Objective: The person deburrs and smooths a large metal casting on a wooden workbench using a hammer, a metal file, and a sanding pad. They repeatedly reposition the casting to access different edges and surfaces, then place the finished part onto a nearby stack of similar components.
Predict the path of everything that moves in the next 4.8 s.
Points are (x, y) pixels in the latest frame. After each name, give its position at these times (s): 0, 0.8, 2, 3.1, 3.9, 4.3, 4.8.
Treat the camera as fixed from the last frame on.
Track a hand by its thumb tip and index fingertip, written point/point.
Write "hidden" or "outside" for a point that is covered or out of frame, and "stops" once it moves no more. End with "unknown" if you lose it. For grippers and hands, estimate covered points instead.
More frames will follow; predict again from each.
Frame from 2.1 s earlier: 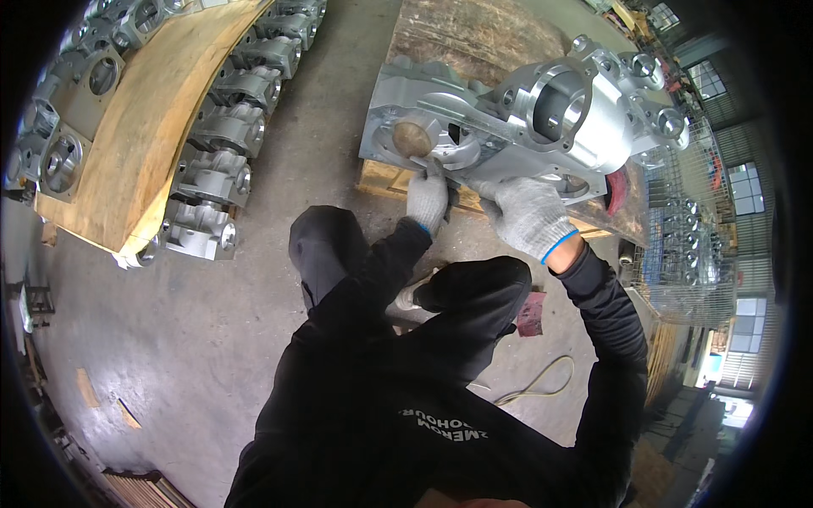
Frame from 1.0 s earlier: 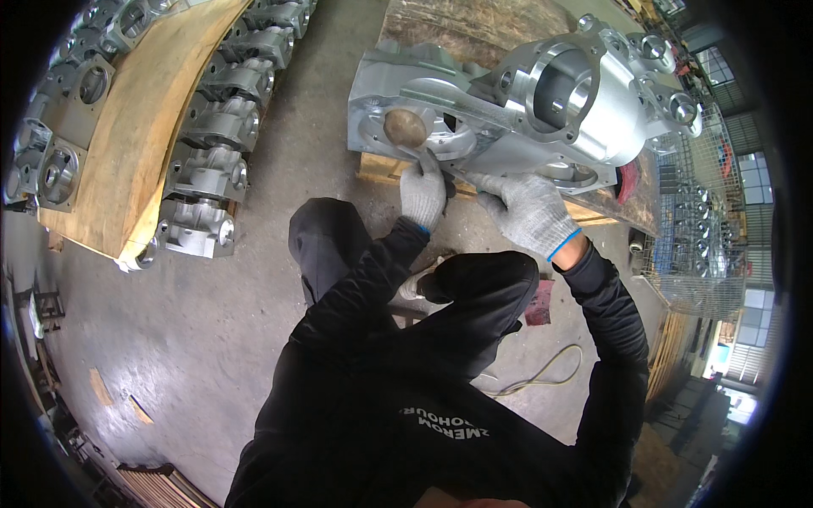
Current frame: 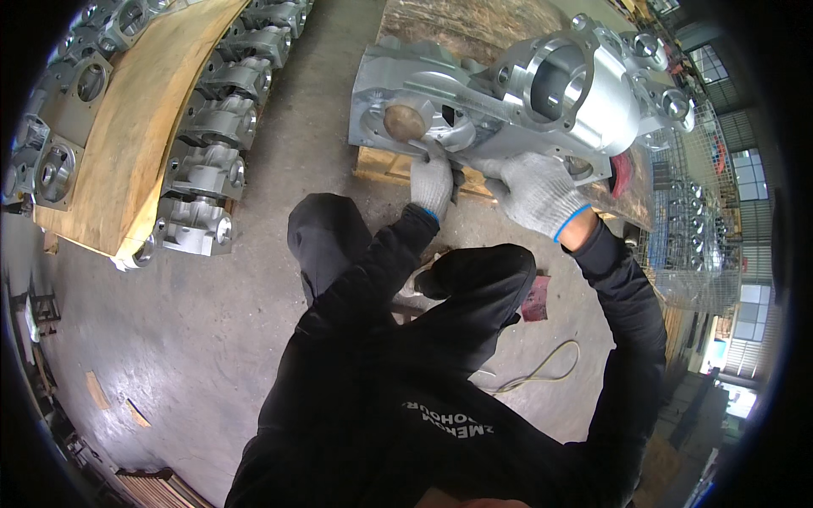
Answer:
long file with dark green handle: (455, 157) (459, 165) (472, 337) (490, 330) hidden hidden hidden
metal hammer: hidden hidden (452, 318) (489, 314) (577, 277) (574, 253) (586, 257)
flat steel file without handle: hidden hidden (456, 287) hidden (467, 221) (466, 181) (480, 178)
left hand: (430, 135)/(449, 162) (439, 136)/(448, 162) (404, 214)/(396, 246) (455, 263)/(444, 259) (516, 260)/(512, 252) (502, 206)/(498, 191) (509, 194)/(502, 178)
right hand: (489, 180)/(473, 165) (482, 191)/(477, 179) (455, 339)/(466, 344) (468, 318)/(471, 321) (548, 284)/(547, 279) (557, 263)/(547, 257) (577, 265)/(567, 252)

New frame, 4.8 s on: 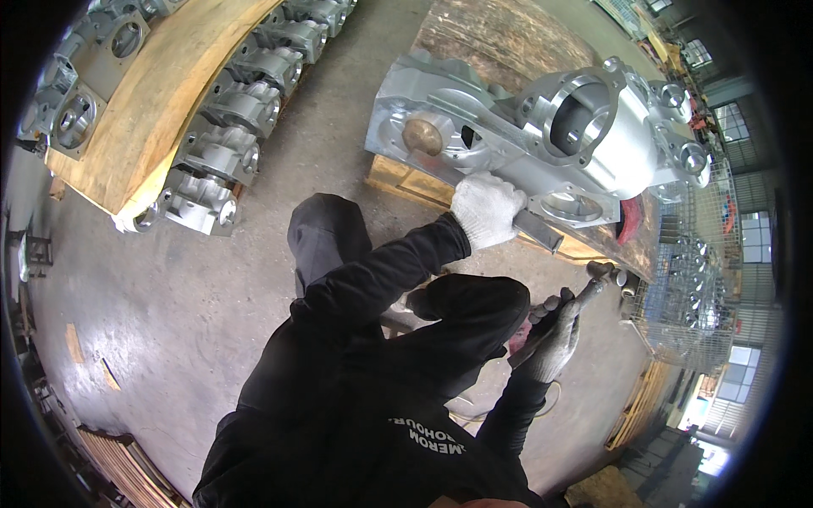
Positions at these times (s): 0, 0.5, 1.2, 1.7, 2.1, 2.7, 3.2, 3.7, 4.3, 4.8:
metal hammer: (582, 298) (585, 305) (573, 301) (569, 301) (567, 307) (566, 305) (565, 305) (564, 305) (602, 307) (639, 203)
flat steel file without handle: (489, 206) (489, 198) (468, 108) (399, 77) (397, 73) (401, 76) (400, 74) (407, 74) (465, 96) (491, 121)
left hand: (516, 225)/(511, 208) (517, 222)/(518, 206) (498, 128)/(496, 122) (451, 102)/(450, 90) (453, 96)/(453, 82) (452, 98)/(451, 86) (458, 98)/(459, 82) (459, 99)/(459, 93) (499, 126)/(494, 127) (503, 134)/(486, 134)
right hand: (572, 305)/(563, 291) (575, 311)/(566, 296) (562, 310)/(548, 296) (552, 310)/(533, 308) (548, 315)/(538, 300) (545, 315)/(535, 300) unknown

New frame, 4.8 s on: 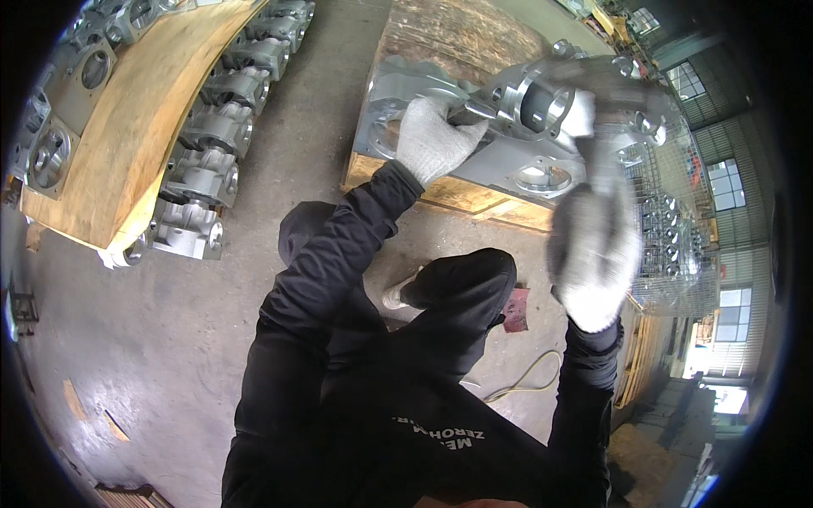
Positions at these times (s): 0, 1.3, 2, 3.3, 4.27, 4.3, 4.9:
large silver metal casting: (498, 137) (498, 137) (498, 137) (438, 118) (488, 145) (490, 142) (477, 97)
long file with dark green handle: hidden hidden hidden (449, 353) (592, 190) (596, 182) (568, 116)
metal hammer: (603, 159) (560, 287) (541, 334) (422, 331) hidden hidden hidden
flat steel file without handle: (457, 114) (477, 247) (517, 329) (431, 298) hidden hidden hidden
left hand: (478, 122)/(462, 124) (520, 289)/(518, 283) (419, 215)/(416, 184) (350, 159)/(346, 147) (313, 90)/(330, 88) (319, 80)/(328, 78) (405, 30)/(379, 18)
right hand: (580, 193)/(571, 166) (539, 302)/(547, 291) (528, 334)/(530, 336) (436, 353)/(429, 359) (569, 198)/(558, 197) (571, 194)/(558, 195) (554, 130)/(550, 133)

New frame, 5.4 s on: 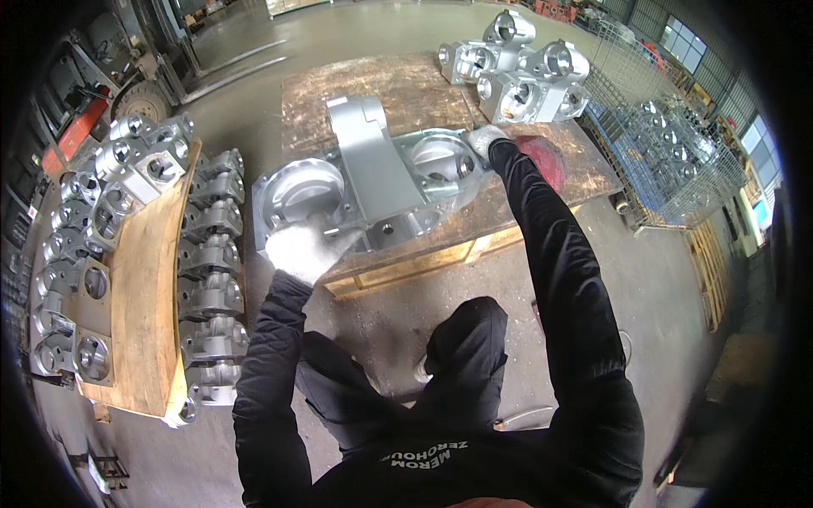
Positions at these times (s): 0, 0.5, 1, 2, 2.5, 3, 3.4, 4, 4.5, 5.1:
large silver metal casting: (379, 180) (380, 189) (385, 183) (387, 184) (383, 189) (376, 189) (373, 186) (373, 192) (359, 195) (348, 212)
long file with dark green handle: (474, 122) (521, 134) (512, 196) (481, 150) (481, 145) (467, 144) (445, 146) (432, 153) (376, 152) (294, 172)
left hand: (355, 232)/(324, 221) (359, 237)/(324, 229) (344, 243)/(320, 212) (344, 247)/(313, 227) (349, 244)/(318, 225) (360, 239)/(326, 233) (365, 241)/(328, 235) (377, 238)/(336, 240) stops
right hand: (469, 145)/(473, 147) (507, 158)/(511, 157) (533, 214)/(522, 198) (502, 172)/(493, 157) (499, 157)/(492, 147) (480, 158)/(484, 160) (452, 163)/(464, 164) (450, 172)/(460, 173) (389, 162)/(374, 155) (319, 179)/(316, 167)

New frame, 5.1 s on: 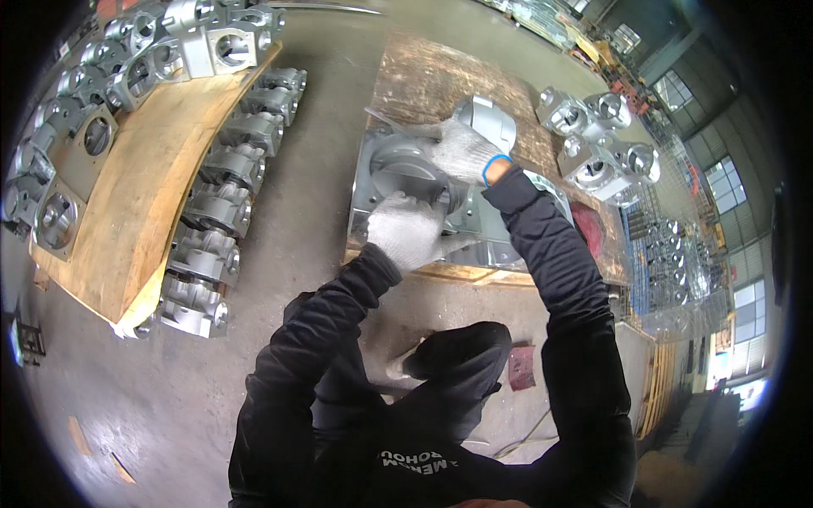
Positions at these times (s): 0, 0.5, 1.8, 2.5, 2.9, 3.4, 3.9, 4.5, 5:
large silver metal casting: (467, 203) (475, 199) (457, 206) (452, 195) (446, 187) (480, 198) (484, 197) stops
long file with dark green handle: (409, 130) (408, 126) (358, 151) (374, 179) (380, 174) (360, 258) (356, 214) (347, 213) (532, 270)
left hand: (472, 242)/(428, 221) (473, 241)/(435, 209) (470, 240)/(444, 201) (473, 204)/(455, 178) (440, 177)/(456, 161) (357, 256)/(356, 236) (358, 177)/(365, 161) (353, 173)/(359, 161) (435, 178)/(416, 168)
right hand: (436, 153)/(429, 137) (426, 133)/(421, 131) (386, 158)/(366, 148) (419, 200)/(394, 180) (411, 196)/(403, 189) (384, 283)/(377, 289) (368, 230)/(360, 232) (359, 217)/(353, 233) (528, 311)/(527, 285)

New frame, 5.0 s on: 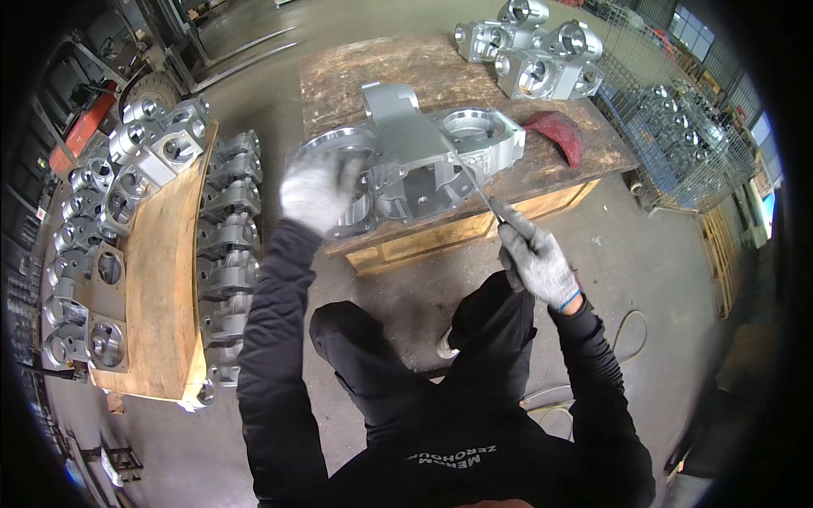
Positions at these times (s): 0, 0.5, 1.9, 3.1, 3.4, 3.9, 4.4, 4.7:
large silver metal casting: (409, 155) (410, 162) (424, 158) (455, 159) (409, 158) (403, 167) (407, 176) (415, 181)
long file with dark green handle: (485, 199) (457, 223) (507, 147) (494, 126) (433, 34) (431, 74) (429, 110) (457, 81)
left hand: (354, 167)/(338, 168) (369, 201)/(358, 204) (364, 203)/(354, 200) (415, 93)/(447, 108) (449, 39)/(445, 60) (460, 133)/(451, 133) (482, 153)/(478, 149) (459, 133)/(460, 138)
right hand: (499, 240)/(491, 215) (486, 254)/(472, 232) (513, 156)/(515, 157) (509, 130)/(491, 138) (495, 96)/(501, 96) (495, 126)/(490, 120) (505, 129)/(499, 123) (509, 135)/(502, 124)

